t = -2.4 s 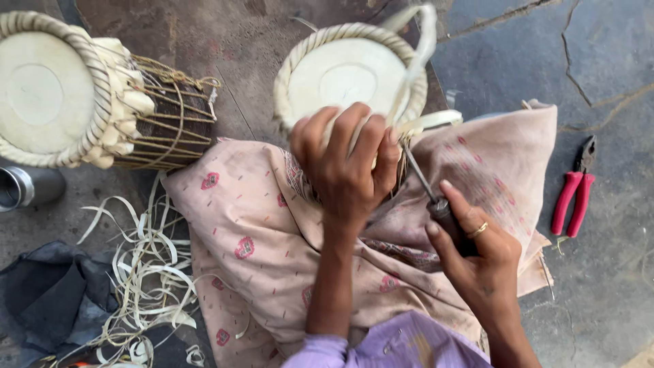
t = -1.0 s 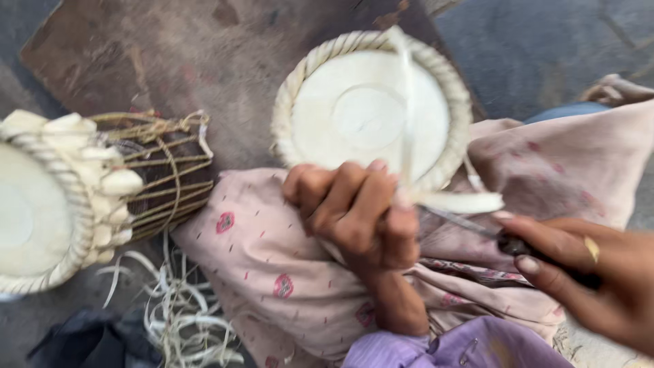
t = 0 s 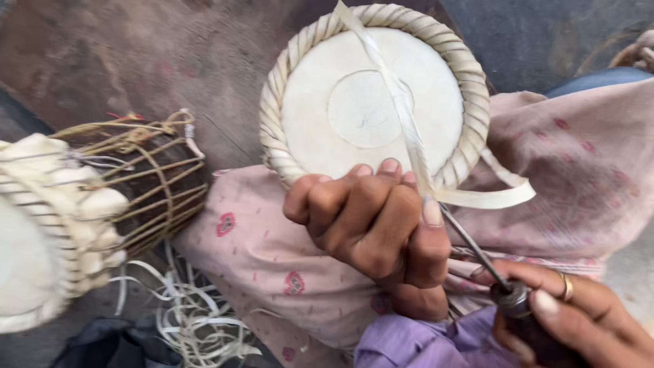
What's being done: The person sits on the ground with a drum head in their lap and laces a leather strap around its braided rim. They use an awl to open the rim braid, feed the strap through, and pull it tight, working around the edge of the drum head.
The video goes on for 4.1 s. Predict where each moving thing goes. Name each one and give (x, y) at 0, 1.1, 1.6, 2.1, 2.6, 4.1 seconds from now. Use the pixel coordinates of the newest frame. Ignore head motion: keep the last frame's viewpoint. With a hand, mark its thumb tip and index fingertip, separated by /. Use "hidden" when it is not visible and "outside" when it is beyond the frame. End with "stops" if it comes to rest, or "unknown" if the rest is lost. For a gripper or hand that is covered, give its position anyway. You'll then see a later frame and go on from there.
small drum with braided rim and reddish body: (373, 112) (372, 85) (376, 87) (368, 95) (341, 121) (349, 137)
awl with dark wooden handle: (509, 294) (466, 185) (539, 202) (531, 261) (580, 239) (558, 253)
cream leather lacing strap: (406, 123) (417, 79) (438, 77) (442, 82) (340, 129) (395, 121)
left hand: (433, 225)/(412, 198) (432, 180)/(422, 164) (427, 183)/(417, 163) (443, 195)/(419, 157) (412, 222)/(393, 195) (413, 252)/(397, 206)
right hand: (534, 284)/(499, 257) (479, 193)/(477, 170) (552, 229)/(572, 178) (553, 265)/(562, 229) (566, 253)/(562, 208) (573, 261)/(558, 230)

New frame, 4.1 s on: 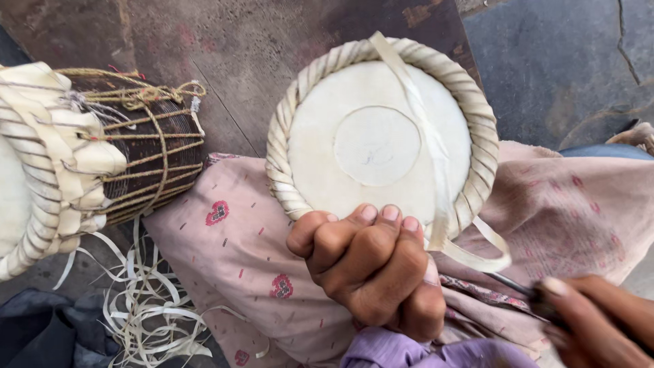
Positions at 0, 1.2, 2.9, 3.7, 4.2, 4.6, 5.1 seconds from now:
small drum with braided rim and reddish body: (380, 149) (380, 126) (324, 178) stops
awl with dark wooden handle: (540, 297) (464, 231) (391, 223) (386, 229) (390, 229) (392, 231) (398, 234)
cream leather lacing strap: (433, 143) (401, 128) outside (273, 338) (259, 344) (250, 355) (251, 330)
left hand: (430, 274)/(416, 226) (429, 239)/(417, 199) outside (351, 302)/(348, 284) (351, 289)/(346, 289) (355, 279)/(354, 288) (364, 260)/(351, 270)
right hand: (551, 308)/(543, 276) (466, 243)/(478, 222) (407, 234)/(397, 217) (408, 241)/(386, 231) (414, 244)/(388, 229) (415, 245)/(389, 229) (412, 250)/(392, 226)

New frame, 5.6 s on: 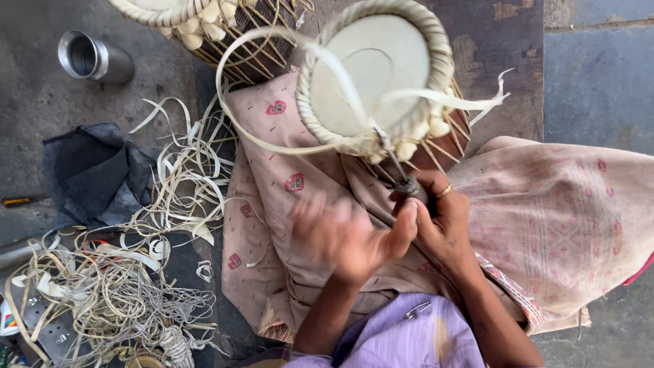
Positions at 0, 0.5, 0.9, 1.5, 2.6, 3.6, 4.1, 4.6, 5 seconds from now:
small drum with braided rim and reddish body: (382, 87) (414, 63) (377, 81) (393, 86) (441, 102) (450, 115) (440, 119) (437, 120) (440, 115)
awl with dark wooden handle: (407, 186) (403, 154) (364, 179) (503, 113) hidden hidden hidden hidden hidden
cream leather lacing strap: (250, 37) (362, 5) (288, 27) (350, 9) (440, 184) (496, 191) (466, 187) (474, 188) (472, 184)
left hand: (400, 181)/(335, 181) (367, 18)/(370, 49) (250, 10)/(288, 54) (351, 67)/(358, 76) (418, 130)/(422, 96) (465, 193)/(465, 175) (439, 169)/(426, 170) (435, 206)/(438, 183) (433, 194)/(453, 186)
right hand: (414, 197)/(413, 182) (376, 173)/(392, 156) (349, 203)/(364, 179) (477, 111)/(502, 91) (464, 231)/(463, 234) (449, 195)/(454, 188) (440, 208)/(444, 208) (434, 203)/(439, 199) (436, 198)/(442, 192)

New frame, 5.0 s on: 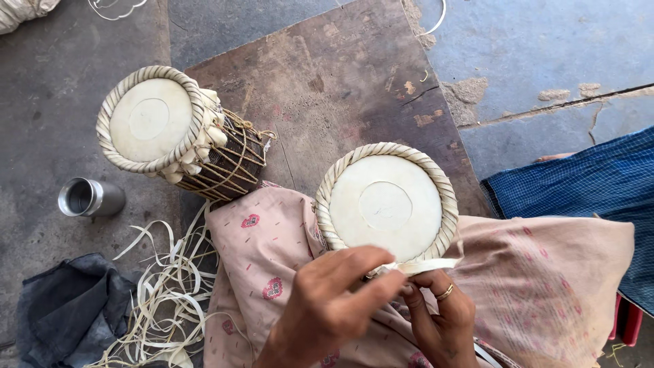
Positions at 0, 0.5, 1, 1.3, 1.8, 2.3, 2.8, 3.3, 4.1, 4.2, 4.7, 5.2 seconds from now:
small drum with braided rim and reddish body: (386, 210) (387, 209) (387, 212) (385, 211) (386, 209) (388, 211) (384, 211) (373, 209) (394, 219) (389, 219) (408, 222) (421, 222)
cream leather lacing strap: (414, 267) (424, 271) (421, 245) (418, 268) (417, 273) (423, 278) (414, 271) (404, 300) (417, 271) (414, 268) (436, 273) (487, 285)
left hand: (386, 281)/(398, 272) (398, 288)/(393, 280) (392, 261)/(389, 247) (384, 275)/(380, 256) (384, 267)/(381, 260) (394, 268)/(397, 263) (367, 279)/(368, 264) (326, 235)/(333, 236) (384, 276)/(386, 273) (378, 276)/(380, 274) (433, 282)/(411, 267) (464, 309)/(458, 296)
right hand: (406, 283)/(410, 277) (407, 282)/(411, 277) (408, 281)/(410, 280) (403, 279)/(406, 277) (405, 282)/(408, 277) (406, 283)/(408, 279) (404, 287)/(407, 286) (455, 347)/(455, 342) (428, 321)/(443, 340) (430, 325)/(448, 345) (453, 318)/(449, 320) (561, 339)/(563, 340)

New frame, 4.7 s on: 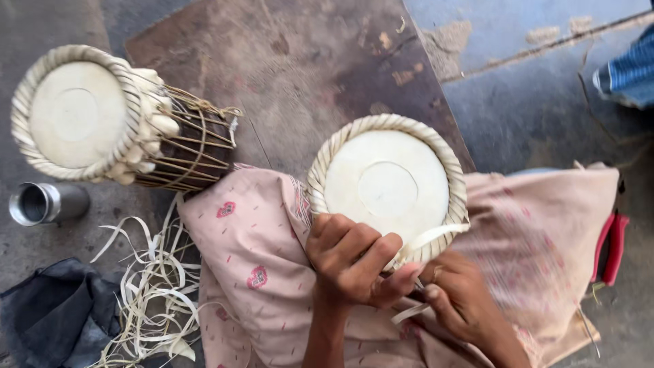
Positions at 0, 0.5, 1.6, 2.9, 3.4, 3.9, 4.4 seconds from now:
small drum with braided rim and reddish body: (387, 191) (399, 196) (351, 166) (353, 153) stops
awl with dark wooden handle: hidden hidden hidden (453, 281) (446, 287) (443, 288) (440, 284)
cream leather lacing strap: (419, 241) (471, 256) (433, 107) (400, 185) (422, 182) (412, 188) (410, 183)
left hand: (415, 257)/(392, 242) (448, 283)/(441, 271) (334, 176)/(336, 185) (371, 207)/(366, 180) (368, 206)/(365, 190) stops
right hand: (438, 279)/(435, 280) (541, 280)/(542, 280) (406, 192)/(417, 183) (462, 321)/(483, 285) (463, 327)/(478, 287) (464, 332)/(479, 291) (460, 330)/(472, 291)

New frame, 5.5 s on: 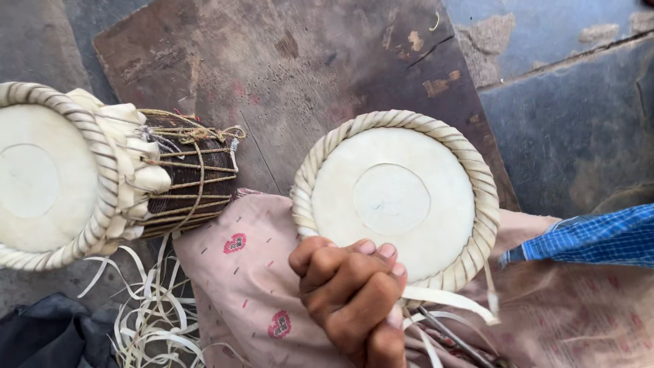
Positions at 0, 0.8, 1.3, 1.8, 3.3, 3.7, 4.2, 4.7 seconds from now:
small drum with braided rim and reddish body: (394, 204) (405, 203) (393, 207) (407, 213) (409, 259) stops
awl with dark wooden handle: (480, 358) (453, 333) (447, 342) (456, 341) (431, 319) (431, 318) (425, 314) (431, 322)
cream leather lacing strap: (450, 297) (478, 292) (460, 296) (503, 198) outside (269, 306) (252, 337) (273, 296)
left hand: (401, 312)/(398, 266) (433, 309)/(420, 278) (407, 314)/(403, 277) (431, 328)/(419, 290) unknown
right hand: (373, 252)/(365, 270) (333, 253)/(376, 259) (346, 244)/(377, 250) (354, 243)/(378, 241) (438, 334)/(430, 299) (459, 335)/(416, 324) (451, 334)/(417, 309) (448, 349)/(423, 307)

